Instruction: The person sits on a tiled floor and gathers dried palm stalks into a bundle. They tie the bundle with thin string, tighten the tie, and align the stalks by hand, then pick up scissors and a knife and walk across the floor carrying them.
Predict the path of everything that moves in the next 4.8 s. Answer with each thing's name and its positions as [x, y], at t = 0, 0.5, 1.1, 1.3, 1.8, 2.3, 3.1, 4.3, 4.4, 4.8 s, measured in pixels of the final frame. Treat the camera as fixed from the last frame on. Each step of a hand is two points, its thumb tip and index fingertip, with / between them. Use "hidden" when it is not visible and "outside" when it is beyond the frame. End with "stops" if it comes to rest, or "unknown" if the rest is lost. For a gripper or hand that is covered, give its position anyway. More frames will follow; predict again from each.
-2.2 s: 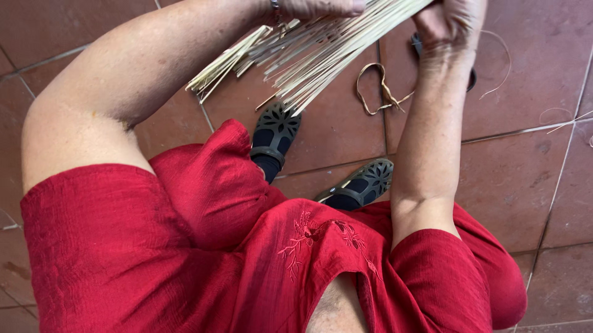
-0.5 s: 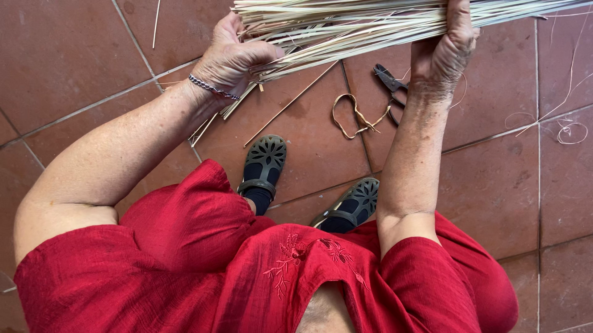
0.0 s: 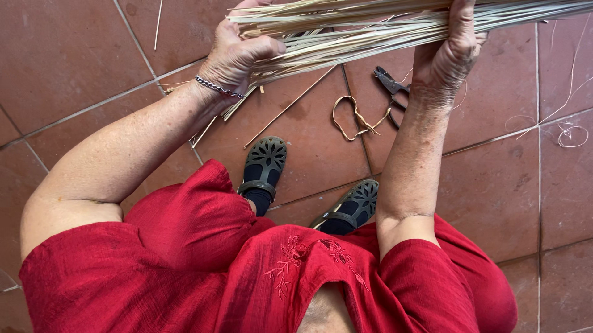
loose bundle of palm stalks: [422, 22] [425, 19] [447, 16] [447, 16] [440, 15] [443, 15] [440, 14] [446, 12] [448, 11] [394, 17]
left hand: [280, 49]/[280, 8] [281, 51]/[281, 3] [234, 19]/[233, 5] outside/[206, 5] [275, 24]/[273, 23] [276, 5]/outside [249, 5]/[253, 6] [270, 36]/[267, 36] [269, 34]/[261, 27] [245, 31]/[247, 31]
right hand: [471, 5]/outside [472, 2]/outside [511, 6]/outside [510, 7]/outside [490, 3]/outside [481, 4]/outside [485, 3]/outside [480, 3]/outside [481, 3]/outside [444, 7]/[439, 3]

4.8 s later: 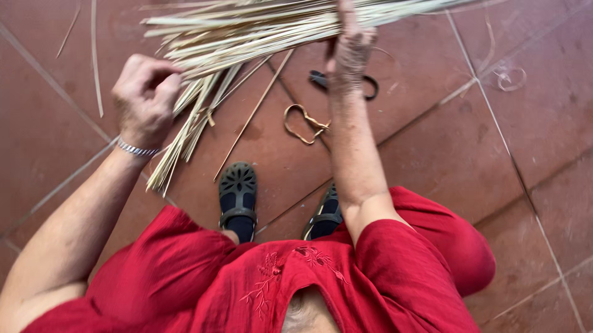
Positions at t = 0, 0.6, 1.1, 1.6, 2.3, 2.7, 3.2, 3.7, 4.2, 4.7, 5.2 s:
loose bundle of palm stalks: [310, 23] [271, 29] [291, 6] [291, 6] [280, 20] [263, 29] [247, 36] [254, 43] [251, 45] [259, 35] [241, 38]
left hand: [173, 76]/[176, 76] [154, 82]/[117, 34] [196, 92]/[202, 86] [187, 99]/[200, 115] [204, 105]/[204, 110] [211, 108]/[203, 107] [207, 89]/[210, 109] [213, 90]/[214, 110] [227, 105]/[221, 108] [215, 95]/[220, 106] [216, 92]/[206, 95]
right hand: [349, 2]/outside [257, 22]/[258, 11] [223, 41]/[223, 35] [303, 1]/outside [311, 2]/outside [294, 21]/[293, 6] [275, 30]/outside [280, 30]/[285, 13] [287, 35]/[287, 14] [289, 36]/[287, 15] [265, 38]/[267, 36]

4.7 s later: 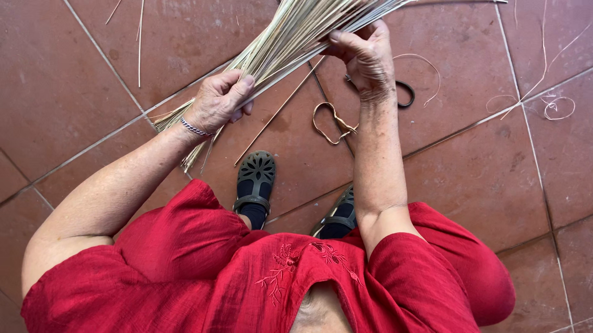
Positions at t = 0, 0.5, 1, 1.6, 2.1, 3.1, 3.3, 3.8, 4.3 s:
loose bundle of palm stalks: [304, 28] [285, 29] [293, 25] [281, 29] [285, 27] [296, 20] [287, 23] stops
left hand: [251, 82]/[253, 93] [252, 79]/[242, 80] [260, 86]/[247, 86] [243, 69]/[244, 78] [252, 74]/[246, 77] [252, 77]/[247, 78] [245, 70]/[246, 82] [257, 76]/[253, 73] [251, 69]/[253, 74]
right hand: [334, 33]/[335, 11] [310, 32]/[312, 30] [274, 35]/[279, 28] outside [291, 23]/[294, 18] [315, 31]/[313, 20] [305, 27]/[308, 13] [315, 23]/[315, 6] [319, 23]/[318, 14]

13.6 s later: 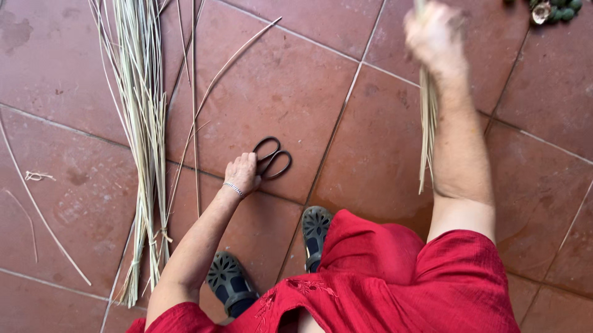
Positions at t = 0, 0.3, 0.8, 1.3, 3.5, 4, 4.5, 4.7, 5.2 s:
loose bundle of palm stalks: [427, 65] [371, 117] [376, 129] [393, 136] [304, 110] stops
long tied bundle of palm stalks: [144, 116] [144, 116] [144, 116] [144, 116] [131, 206] [67, 227] [91, 239] [101, 236] [97, 252]
palm stalk bundle with brown tie: [156, 120] [156, 120] [156, 120] [156, 120] [132, 200] [49, 247] [61, 275] stops
left hand: [260, 170]/[259, 150] [258, 177]/[257, 156] [224, 154]/[214, 140] [193, 156]/[175, 139] [160, 207]/[159, 203] [105, 200]/[113, 207] [123, 202]/[137, 212] [125, 207]/[148, 209] [115, 242]/[147, 229]
right hand: [406, 9]/[418, 8] [342, 115]/[370, 81] [373, 119]/[383, 116] [405, 116]/[415, 103] unknown

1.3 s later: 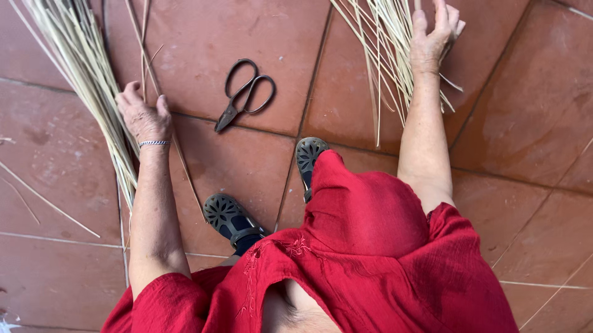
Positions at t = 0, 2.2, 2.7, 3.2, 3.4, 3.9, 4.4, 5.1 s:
loose bundle of palm stalks: [400, 37] [268, 10] stops
long tied bundle of palm stalks: [88, 74] [111, 156] [45, 187] [81, 192] [87, 186] [86, 200] [69, 187] [62, 179]
palm stalk bundle with brown tie: [100, 69] [97, 156] [10, 223] [34, 249] stops
left hand: [164, 93]/[135, 75] [147, 155]/[145, 150] [83, 156]/[94, 161] [104, 155]/[124, 163] [106, 161]/[132, 160] [102, 199]/[135, 181] [154, 221]/[139, 205] [144, 217]/[123, 207]

